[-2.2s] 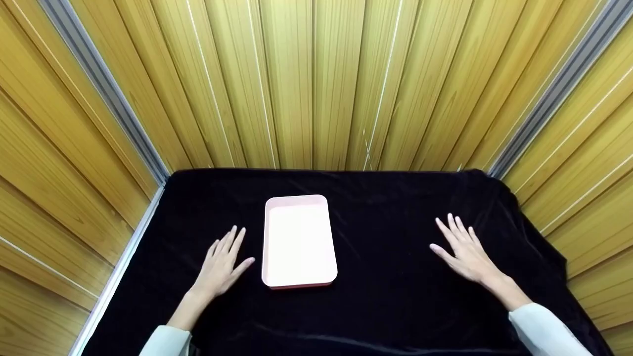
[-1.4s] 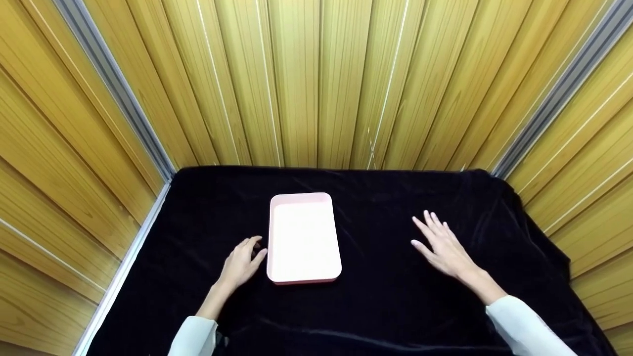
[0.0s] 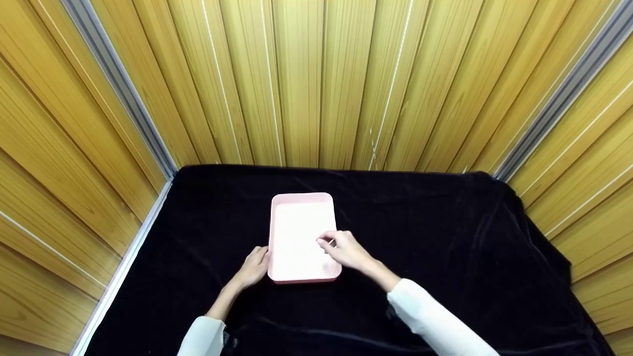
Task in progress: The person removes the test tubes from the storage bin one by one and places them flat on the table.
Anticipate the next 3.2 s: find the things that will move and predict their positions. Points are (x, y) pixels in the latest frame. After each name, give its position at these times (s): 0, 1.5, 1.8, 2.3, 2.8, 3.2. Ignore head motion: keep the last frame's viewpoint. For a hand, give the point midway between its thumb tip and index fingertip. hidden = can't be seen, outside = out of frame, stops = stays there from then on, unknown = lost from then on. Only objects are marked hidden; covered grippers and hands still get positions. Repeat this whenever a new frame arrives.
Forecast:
clear glass test tube: hidden hidden (310, 266) (314, 254) (331, 236) (352, 223)
right hand: (324, 244) (313, 266) (314, 266) (319, 251) (333, 236) (355, 221)

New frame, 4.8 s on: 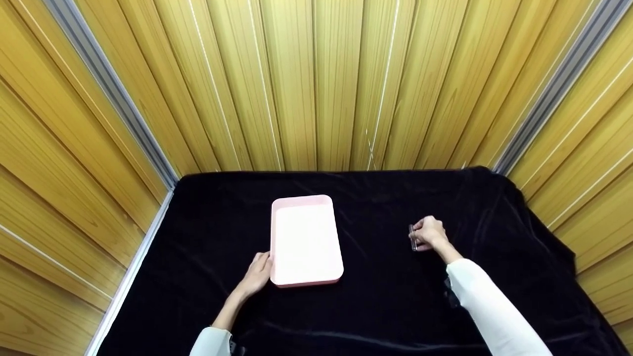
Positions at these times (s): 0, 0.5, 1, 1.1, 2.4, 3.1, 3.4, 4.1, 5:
clear glass test tube: hidden hidden hidden hidden hidden hidden (306, 271) (311, 265) (339, 215)
right hand: (418, 237) (413, 244) (415, 242) (415, 241) (340, 241) (308, 269) (310, 269) (316, 260) (344, 214)

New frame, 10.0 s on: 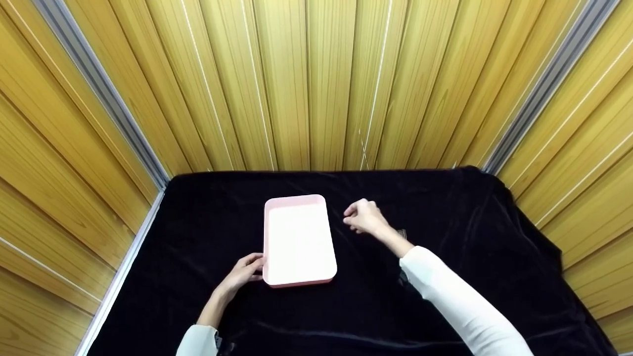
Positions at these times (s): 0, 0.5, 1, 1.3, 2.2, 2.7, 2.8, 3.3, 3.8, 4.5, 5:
clear glass test tube: hidden hidden hidden hidden hidden hidden hidden (307, 267) (319, 248) (351, 224) (379, 222)
right hand: (350, 221) (326, 234) (309, 264) (304, 275) (302, 276) (309, 279) (309, 277) (313, 269) (322, 250) (356, 227) (385, 226)

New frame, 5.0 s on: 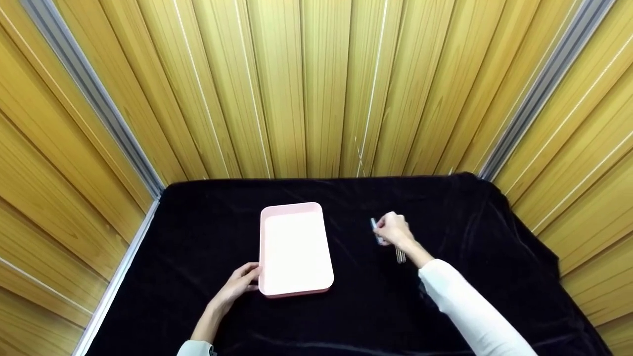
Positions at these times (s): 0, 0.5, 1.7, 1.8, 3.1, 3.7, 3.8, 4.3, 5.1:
clear glass test tube: (376, 230) (407, 231) (407, 249) stops
right hand: (382, 233) (412, 234) (414, 250) (415, 247) (361, 233) (330, 244) (321, 247) (304, 264) (294, 279)

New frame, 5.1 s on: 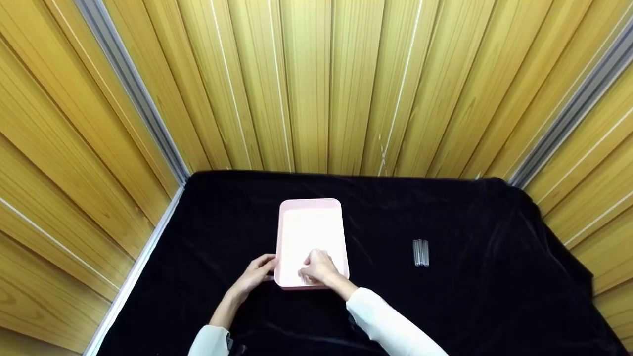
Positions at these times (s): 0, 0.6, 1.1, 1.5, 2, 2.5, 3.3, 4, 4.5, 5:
clear glass test tube: hidden (317, 266) (331, 246) (347, 231) (381, 217) (420, 228) (430, 255) (430, 254) (430, 255) hidden
right hand: (308, 273) (324, 270) (337, 253) (356, 236) (389, 222) (426, 232) (441, 257) (438, 250) (431, 237) (391, 226)

